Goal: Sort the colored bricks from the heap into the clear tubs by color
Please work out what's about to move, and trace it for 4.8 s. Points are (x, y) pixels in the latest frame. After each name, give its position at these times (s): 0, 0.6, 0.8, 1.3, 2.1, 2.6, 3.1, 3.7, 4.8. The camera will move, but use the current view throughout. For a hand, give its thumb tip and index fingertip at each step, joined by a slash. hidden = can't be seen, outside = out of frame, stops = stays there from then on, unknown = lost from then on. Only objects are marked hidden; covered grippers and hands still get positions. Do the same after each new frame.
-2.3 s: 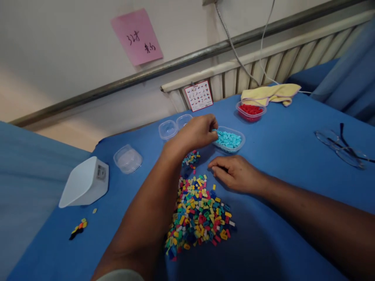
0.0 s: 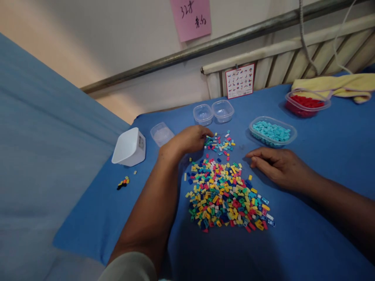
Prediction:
left hand: (202, 140)/(214, 138) (204, 143)/(211, 143) (207, 144)/(212, 144) (210, 140)/(211, 139) (230, 115)/(232, 116) (204, 131)/(210, 129) (206, 138)/(213, 137) (214, 145)/(220, 149) (217, 145)/(221, 145)

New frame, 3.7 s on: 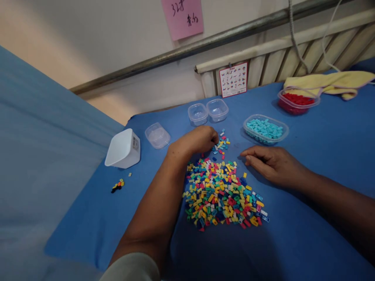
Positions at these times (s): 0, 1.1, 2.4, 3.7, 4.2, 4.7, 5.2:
left hand: (209, 145)/(216, 149) (213, 144)/(216, 144) (254, 119)/(271, 117) (212, 144)/(219, 145) (212, 144)/(215, 146) (213, 141)/(213, 145) (259, 127)/(264, 130)

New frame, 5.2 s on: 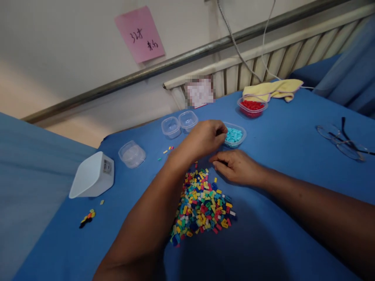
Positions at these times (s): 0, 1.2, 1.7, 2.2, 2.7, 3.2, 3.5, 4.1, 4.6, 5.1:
left hand: (221, 138)/(226, 139) (194, 155)/(200, 153) (190, 155)/(195, 155) (197, 161)/(201, 155) (195, 163)/(199, 161) (200, 149)/(207, 144) (226, 134)/(235, 130) (230, 136)/(242, 133) (235, 137)/(244, 131) (192, 134)/(198, 131)

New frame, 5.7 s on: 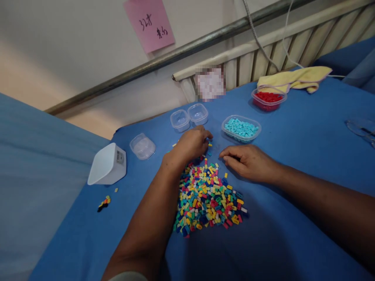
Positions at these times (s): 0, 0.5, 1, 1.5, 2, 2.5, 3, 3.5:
left hand: (204, 143)/(211, 140) (202, 135)/(204, 133) (223, 114)/(227, 113) (203, 135)/(208, 134) (224, 116)/(230, 112) (218, 119)/(229, 115) (158, 162)/(164, 157) (175, 172)/(180, 170)

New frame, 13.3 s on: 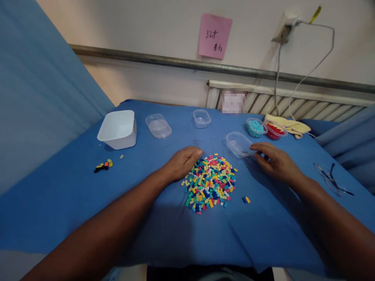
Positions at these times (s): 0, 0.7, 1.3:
left hand: (203, 153)/(204, 159) (215, 180)/(209, 154) (224, 204)/(219, 167)
right hand: (256, 156)/(250, 150) (208, 187)/(205, 157) (220, 206)/(211, 172)

